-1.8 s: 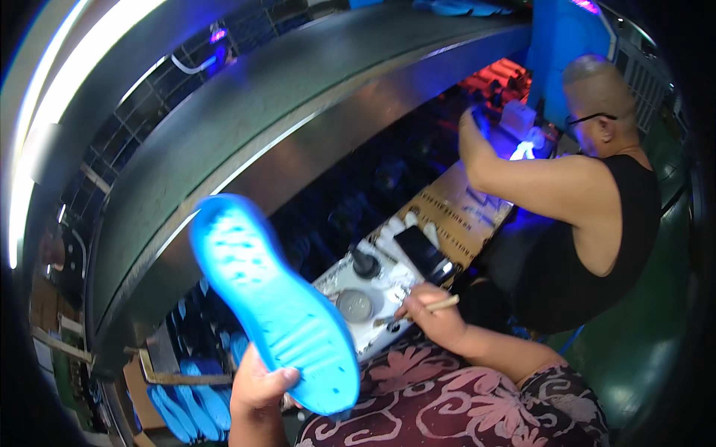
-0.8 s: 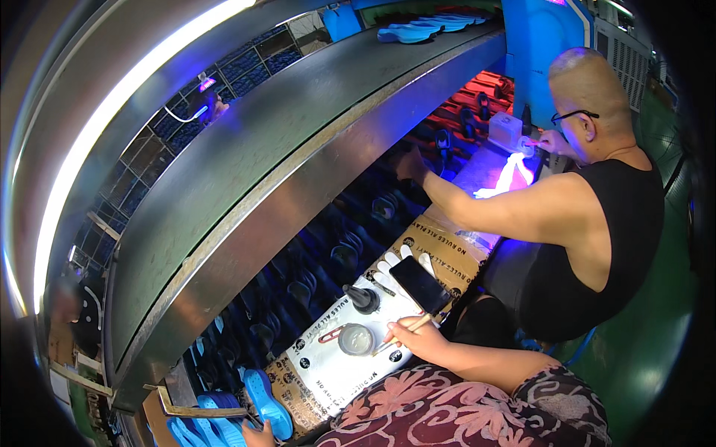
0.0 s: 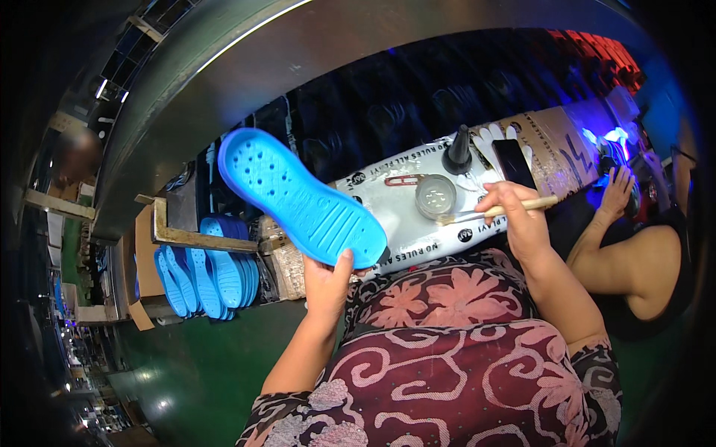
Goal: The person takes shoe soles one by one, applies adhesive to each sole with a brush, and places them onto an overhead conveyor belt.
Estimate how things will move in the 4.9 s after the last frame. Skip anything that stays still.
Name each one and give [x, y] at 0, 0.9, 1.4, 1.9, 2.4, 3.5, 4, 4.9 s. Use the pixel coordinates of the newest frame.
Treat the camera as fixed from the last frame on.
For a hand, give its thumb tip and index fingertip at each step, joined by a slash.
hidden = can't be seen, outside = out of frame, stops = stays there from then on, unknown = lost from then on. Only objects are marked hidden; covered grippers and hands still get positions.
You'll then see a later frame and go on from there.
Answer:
wooden-handled glue brush: [499, 210] [464, 245] [473, 245] [467, 242] [514, 222] [486, 199] [268, 259] [269, 278]
blue shoe sole: [302, 203] [316, 169] [304, 187] [307, 173] [274, 135] hidden hidden hidden
stack of blue shoe soles: hidden hidden hidden hidden hidden [197, 284] [215, 280] [237, 312]
stack of blue shoe soles: hidden hidden hidden hidden hidden [233, 264] [233, 264] [247, 279]
left hand: [349, 249]/[332, 230] [385, 244]/[369, 219] [394, 241]/[379, 221] [387, 238]/[374, 218] [371, 221]/[347, 180] [274, 260]/[256, 248] [216, 273]/[206, 272] [266, 281]/[273, 278]
right hand: [497, 188]/[479, 212] [448, 241]/[451, 244] [454, 240]/[456, 244] [451, 236]/[452, 240] [502, 205]/[494, 220] [474, 181]/[465, 205] [273, 266]/[260, 256] [273, 284]/[269, 264]

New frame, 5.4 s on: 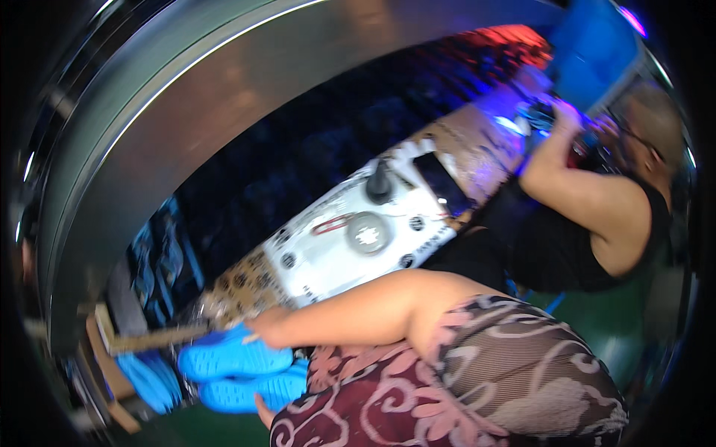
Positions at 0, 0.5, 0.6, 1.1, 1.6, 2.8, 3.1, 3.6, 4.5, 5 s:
wooden-handled glue brush: [252, 337] [268, 322] [264, 325] [284, 291] [287, 258] [403, 219] [415, 207] [403, 282] [408, 282] [403, 291]
stack of blue shoe soles: [255, 392] [266, 390] [266, 389] [239, 349] [210, 336] [227, 340] stops
stack of blue shoe soles: [235, 355] [249, 349] [249, 349] [260, 311] [264, 318] stops
blue shoe sole: hidden hidden hidden hidden hidden [274, 309] [257, 295] [227, 256] [221, 280] [228, 329]
left hand: [261, 365]/[264, 359] [269, 390]/[269, 381] [268, 390]/[268, 381] [245, 350]/[236, 340] [263, 348]/[236, 335] [284, 345]/[288, 327] [287, 326]/[282, 309] [313, 299]/[290, 284] [321, 306]/[309, 298] [325, 304]/[308, 291]
right hand: [268, 337]/[252, 326] [280, 340]/[264, 311] [275, 343]/[257, 311] [295, 315]/[294, 288] [293, 270]/[288, 258] [387, 218]/[392, 221] [409, 197]/[404, 207] [396, 280]/[392, 282] [390, 285]/[395, 282] [386, 296]/[391, 293]

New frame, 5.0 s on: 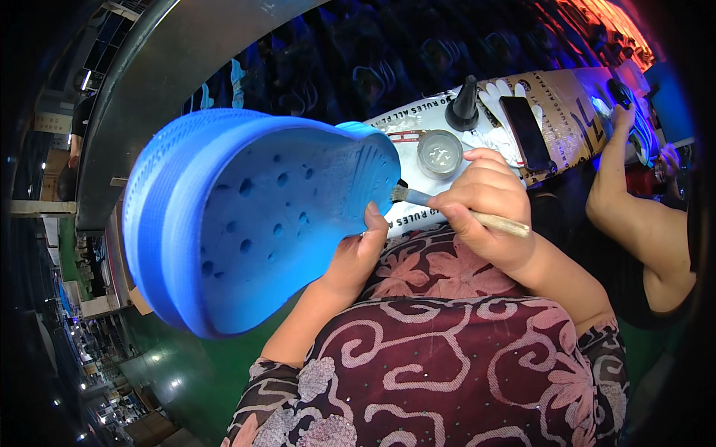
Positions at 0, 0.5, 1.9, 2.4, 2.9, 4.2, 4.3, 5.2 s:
wooden-handled glue brush: [461, 211] [458, 217] [556, 190] [494, 184] [507, 185] [487, 218] [485, 218] [524, 200]
blue shoe sole: [263, 215] [265, 237] hidden hidden hidden hidden hidden hidden
blue shoe sole: hidden hidden hidden [257, 224] [241, 216] [312, 136] [313, 136] [259, 118]
left hand: [373, 207]/[359, 188] [377, 212]/[369, 200] [503, 34]/[500, 33] [259, 252]/[243, 242] [268, 246]/[265, 233] [383, 209]/[367, 190] [383, 209]/[368, 190] [370, 187]/[356, 149]
right hand: [441, 210]/[448, 210] [439, 213]/[446, 214] [556, 175]/[543, 181] [483, 170]/[474, 182] [507, 161]/[494, 179] [462, 213]/[470, 214] [462, 214]/[469, 214] [516, 187]/[508, 195]

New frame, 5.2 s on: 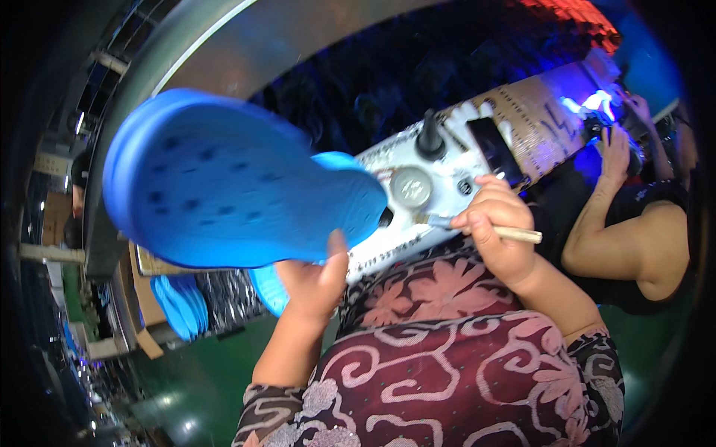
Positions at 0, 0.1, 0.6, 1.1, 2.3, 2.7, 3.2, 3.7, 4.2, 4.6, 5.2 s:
wooden-handled glue brush: [479, 228] [517, 222] [529, 212] [513, 215] [446, 181] [458, 182] [412, 245] [414, 243] [422, 247] [423, 253] [434, 247]
blue shoe sole: [241, 188] [255, 154] hidden hidden hidden hidden hidden hidden hidden hidden hidden
blue shoe sole: hidden hidden hidden hidden [296, 245] [272, 208] [265, 185] [266, 183] [262, 196] [253, 235] [247, 245]
left hand: [338, 236]/[323, 206] [321, 233]/[295, 190] unknown
right hand: [468, 218]/[465, 225] [484, 207]/[479, 218] [526, 196]/[514, 208] [513, 197]/[501, 213] [429, 178]/[433, 184] [451, 169]/[443, 180] [399, 239]/[401, 243] [398, 242]/[403, 242] [403, 247]/[410, 246] [402, 252]/[411, 250] [415, 244]/[425, 244]

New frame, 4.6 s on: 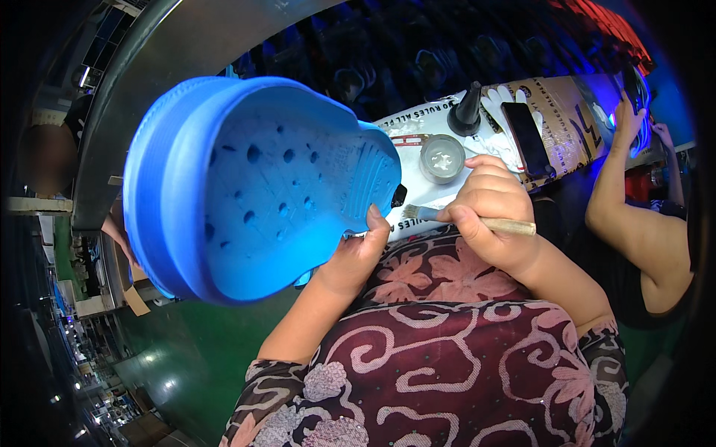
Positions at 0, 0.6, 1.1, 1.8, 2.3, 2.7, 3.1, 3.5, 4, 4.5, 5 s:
wooden-handled glue brush: [470, 220] [481, 216] [502, 205] [522, 193] [490, 189] [503, 186] [470, 210] [475, 214] [472, 216] [477, 223] [489, 216]
blue shoe sole: [263, 184] [255, 195] [549, 59] hidden hidden hidden hidden hidden hidden hidden hidden
blue shoe sole: hidden hidden hidden hidden [272, 220] [305, 152] [319, 120] [328, 119] [311, 123] [298, 145] [300, 141]
left hand: [378, 215]/[351, 184] [372, 202]/[360, 177] [635, 108]/[593, 54] [275, 187]/[266, 174] [262, 247]/[266, 236] [347, 211]/[332, 190] [373, 210]/[356, 181] [377, 212]/[361, 186] [378, 210]/[368, 193] [382, 212]/[369, 189] [375, 207]/[365, 182]
right hand: [447, 216]/[455, 216] [462, 209]/[472, 211] [540, 183]/[538, 194] [516, 182]/[509, 192] [480, 178]/[475, 190] [503, 163]/[485, 186] [456, 199]/[458, 211] [453, 207]/[459, 211] [454, 213]/[461, 214] [458, 216]/[465, 220] [470, 206]/[479, 211]

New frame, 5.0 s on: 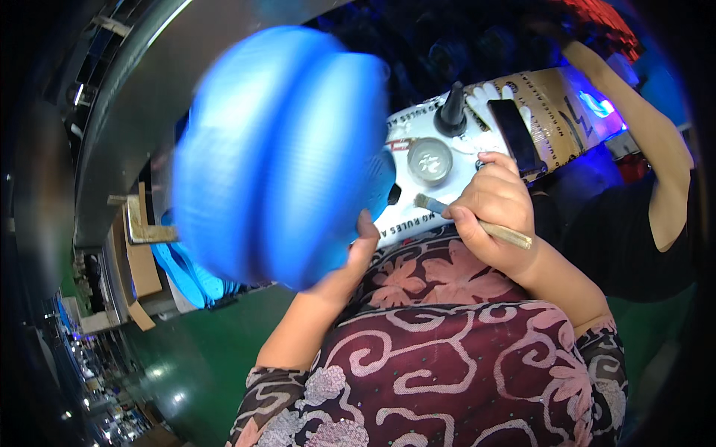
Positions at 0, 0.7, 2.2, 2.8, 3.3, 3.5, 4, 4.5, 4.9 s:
wooden-handled glue brush: [472, 220] [533, 201] [495, 189] [462, 221] [471, 214] [464, 225] [463, 225] [463, 221] [489, 216]
blue shoe sole: hidden hidden [288, 192] [294, 153] [296, 153] [296, 153] [278, 184] [273, 198] [269, 220]
right hand: [452, 211]/[462, 216] [528, 187]/[523, 198] [492, 168]/[479, 191] [445, 217]/[451, 220] [449, 211]/[456, 213] [444, 223]/[454, 223] [444, 220]/[449, 221] [447, 216]/[453, 221] [472, 209]/[477, 212]

